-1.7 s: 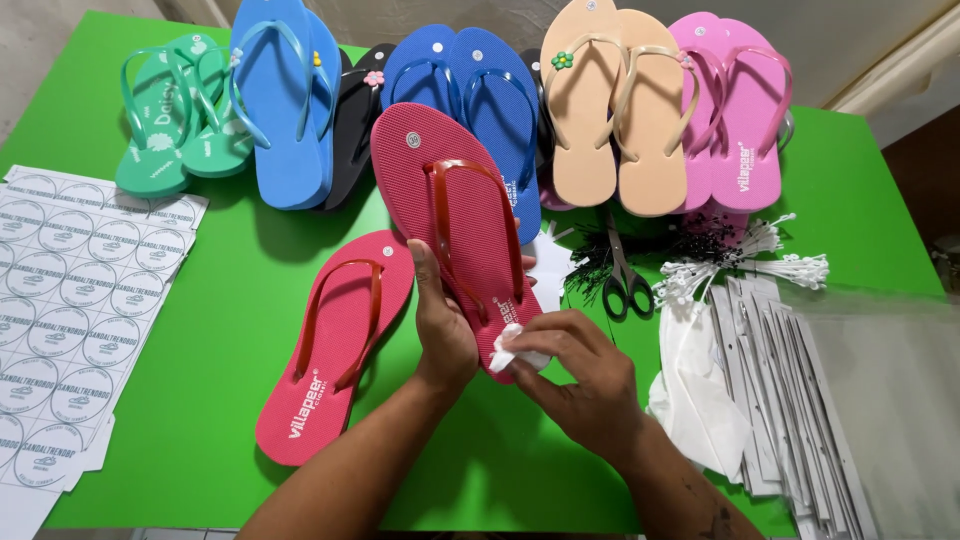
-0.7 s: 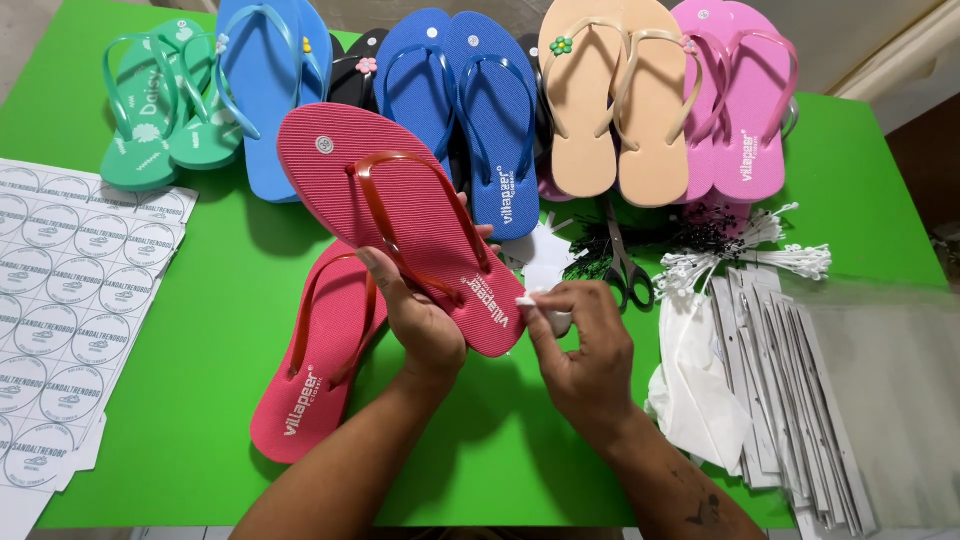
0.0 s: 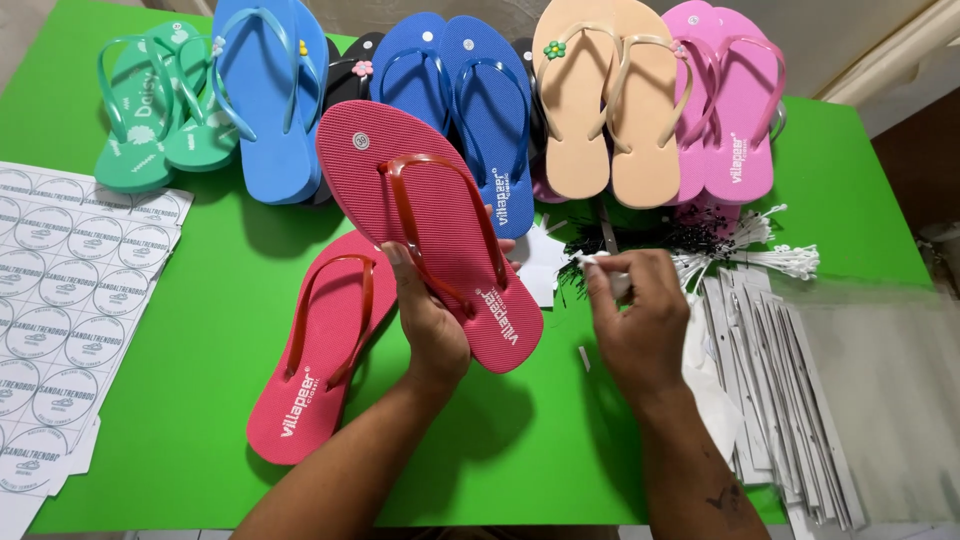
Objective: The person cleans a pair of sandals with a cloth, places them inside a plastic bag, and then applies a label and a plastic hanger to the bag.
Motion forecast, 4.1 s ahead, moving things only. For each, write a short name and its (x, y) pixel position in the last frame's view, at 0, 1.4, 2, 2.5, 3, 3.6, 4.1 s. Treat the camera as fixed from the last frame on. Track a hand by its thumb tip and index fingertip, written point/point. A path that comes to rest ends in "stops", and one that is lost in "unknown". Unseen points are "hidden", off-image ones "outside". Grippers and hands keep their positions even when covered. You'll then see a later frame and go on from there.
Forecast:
red flip-flop (right foot): (434, 234) (605, 322) (551, 377) (548, 411) (541, 399) stops
red flip-flop (left foot): (321, 345) (321, 345) (385, 400) (462, 427) (462, 415) (465, 400) (476, 398)
small white wiping cloth: (609, 278) hidden (665, 286) stops
left hand: (398, 251)/(446, 199) (493, 270)/(489, 190) (350, 376)/(347, 335) (423, 405)/(423, 366) (479, 424)/(426, 339) (471, 399)/(411, 325) (448, 398)/(388, 334)
right hand: (596, 268)/(602, 266) (647, 250)/(644, 263) (582, 310)/(584, 274) (589, 333)/(590, 294) (522, 437)/(578, 355) (526, 426)/(568, 357) (691, 337)/(690, 321)

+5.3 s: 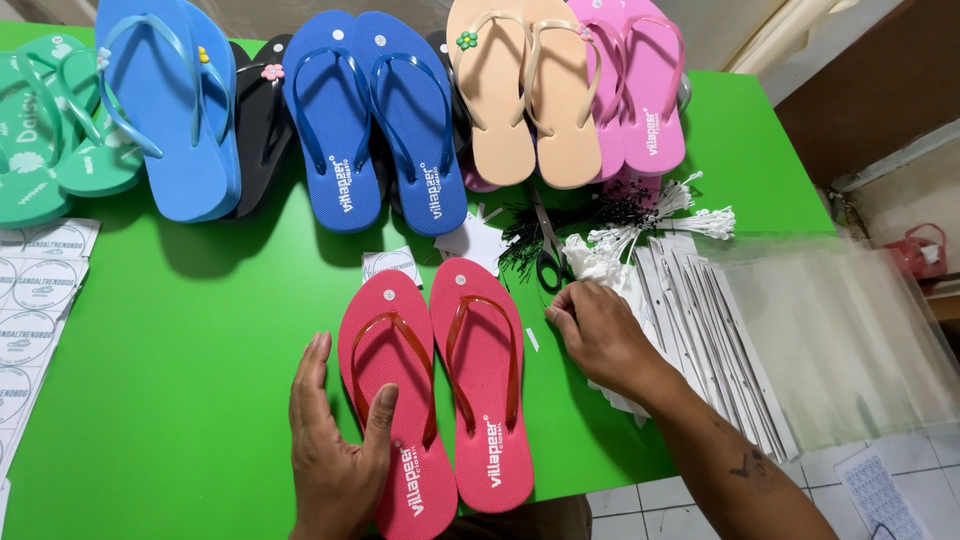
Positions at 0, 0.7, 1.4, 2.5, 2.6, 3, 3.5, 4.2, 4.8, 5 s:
thin black loop fastener: hidden hidden hidden hidden hidden hidden (663, 178) (524, 243) (520, 269) (518, 287)
left hand: (388, 393)/(324, 339) (382, 389)/(324, 338) (544, 330)/(538, 270) (554, 283)/(567, 244) (555, 283)/(567, 244) (555, 283)/(567, 242) (565, 279)/(568, 235) (518, 204)/(520, 202) (471, 280)/(465, 274) (495, 312)/(481, 284)
right hand: (550, 310)/(558, 320) (574, 247)/(580, 213) (652, 205)/(646, 198) (623, 211)/(626, 201) (627, 201)/(630, 192) (634, 184)/(652, 200) (665, 169)/(677, 170) (539, 254)/(544, 249) (592, 232)/(585, 237) (533, 279)/(531, 267)

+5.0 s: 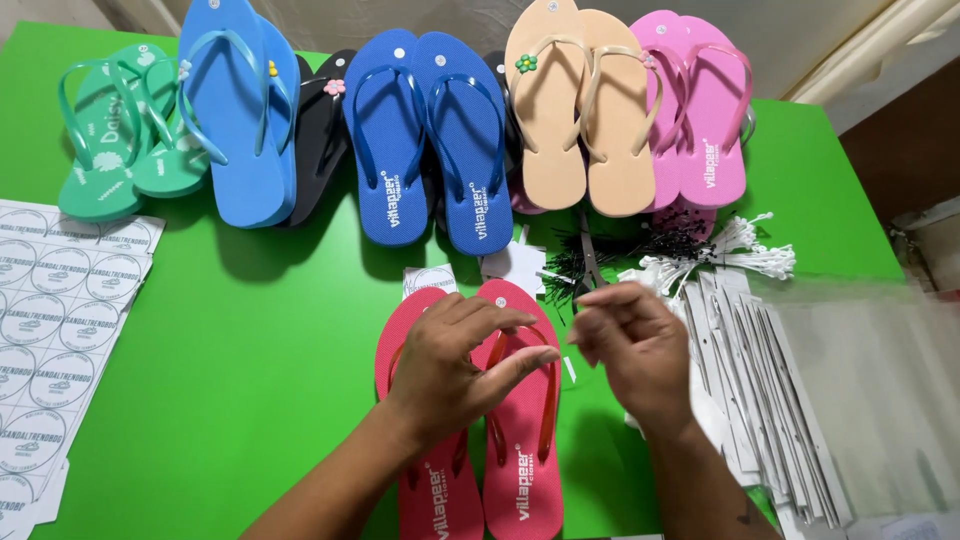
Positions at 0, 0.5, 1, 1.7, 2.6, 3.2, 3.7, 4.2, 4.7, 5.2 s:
thin black loop fastener: (567, 321) (515, 341) (519, 372) (473, 376) (499, 337) (497, 337) (498, 338) (494, 336) stops
left hand: (546, 348)/(533, 318) (523, 339)/(505, 344) (437, 351)/(414, 367) (458, 375)/(457, 372) (490, 336)/(491, 333) (487, 339)/(491, 331) (490, 340)/(495, 334) (488, 333)/(492, 329) (478, 335)/(483, 336) (480, 335)/(482, 337)
right hand: (583, 314)/(582, 301) (519, 356)/(533, 307) (524, 380)/(529, 379) (475, 371)/(491, 382) (503, 348)/(510, 342) (500, 349)/(501, 345) (499, 349)/(498, 343) (497, 340)/(491, 337) stops

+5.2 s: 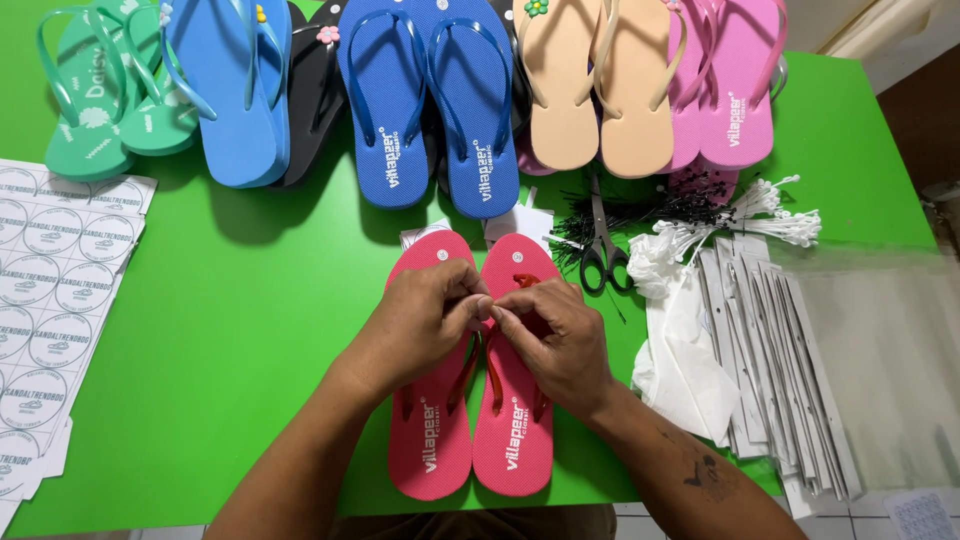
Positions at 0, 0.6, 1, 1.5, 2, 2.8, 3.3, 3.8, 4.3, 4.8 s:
red flip-flop (right foot): (513, 369) (513, 369) (513, 369) (513, 369) (513, 369) (513, 369) (513, 369) (514, 369) (490, 247) (476, 118)
red flip-flop (left foot): (430, 370) (430, 370) (430, 370) (430, 370) (430, 370) (430, 370) (430, 370) (423, 365) (375, 259) (380, 123)
thin black loop fastener: (490, 303) (489, 305) (489, 304) (488, 303) (489, 307) (489, 305) (487, 305) (509, 344) hidden hidden
left hand: (482, 300)/(484, 302) (479, 303)/(484, 305) (479, 304)/(481, 305) (474, 317)/(487, 292) (483, 299)/(483, 299) (485, 301)/(477, 303) (484, 298)/(492, 290) (487, 343)/(478, 274) (449, 236)/(435, 161) (452, 102)/(410, 30)
right hand: (497, 308)/(494, 302) (494, 310)/(491, 305) (496, 312)/(493, 305) (497, 312)/(494, 305) (497, 311)/(494, 304) (490, 312)/(488, 308) (495, 320)/(494, 304) (564, 285)/(551, 277) (623, 297)/(603, 286) (603, 292)/(588, 285)

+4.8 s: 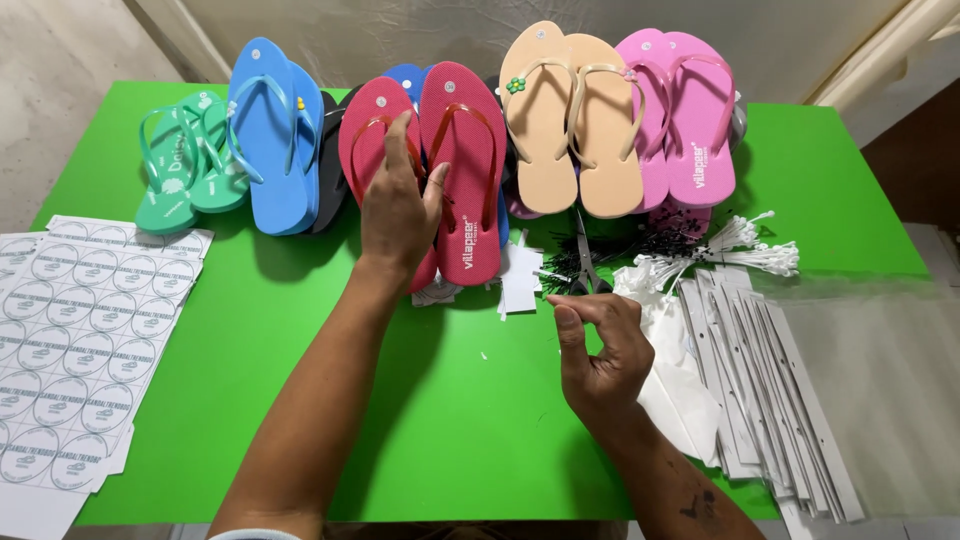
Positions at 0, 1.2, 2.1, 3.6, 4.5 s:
clear plastic bag with white header: hidden (877, 385) (590, 300) (427, 349) (430, 309)
left hand: (445, 162)/(409, 110) (508, 342)/(541, 310) (264, 227)/(258, 211) (453, 259)/(387, 202) (267, 220)/(233, 186)
right hand: (565, 308)/(554, 304) (783, 356)/(805, 354) (550, 356)/(553, 339) (503, 325)/(502, 294) (558, 293)/(562, 289)

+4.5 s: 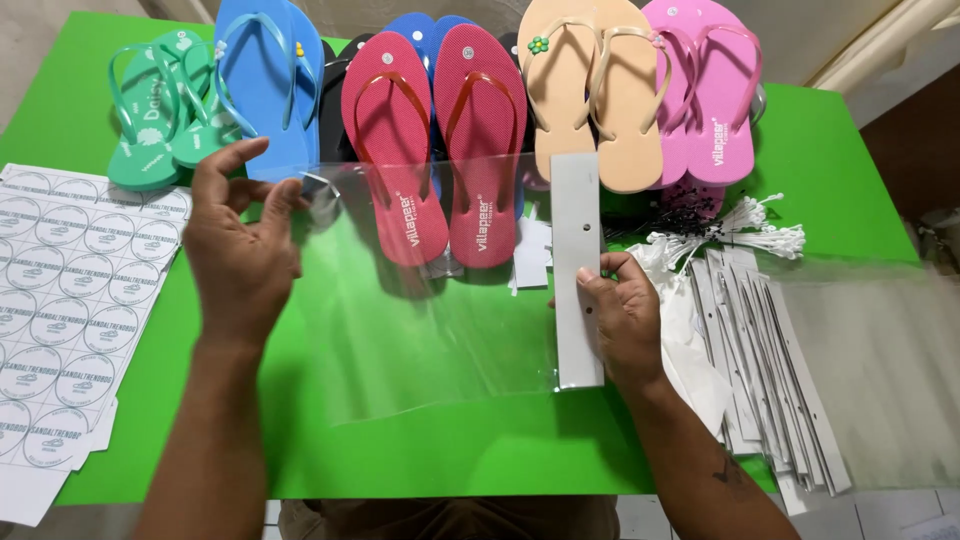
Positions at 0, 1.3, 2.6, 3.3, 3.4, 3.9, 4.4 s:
red flip-flop (right foot): (482, 143) (482, 143) (482, 143) (479, 143) (474, 146) (497, 150) (496, 156)
clear plastic bag with white header: (450, 282) (363, 385) stops
left hand: (277, 178)/(239, 137) (450, 412)/(413, 344) (376, 265)/(320, 220) (410, 219)/(379, 234) (415, 220)/(382, 231) (436, 238)/(416, 232) (472, 262)/(447, 250)
right hand: (583, 268)/(585, 265) (493, 389)/(512, 351) (520, 397)/(514, 359) (504, 249)/(527, 234) (499, 243)/(519, 232) (525, 239)/(518, 233) (526, 247)/(518, 238)

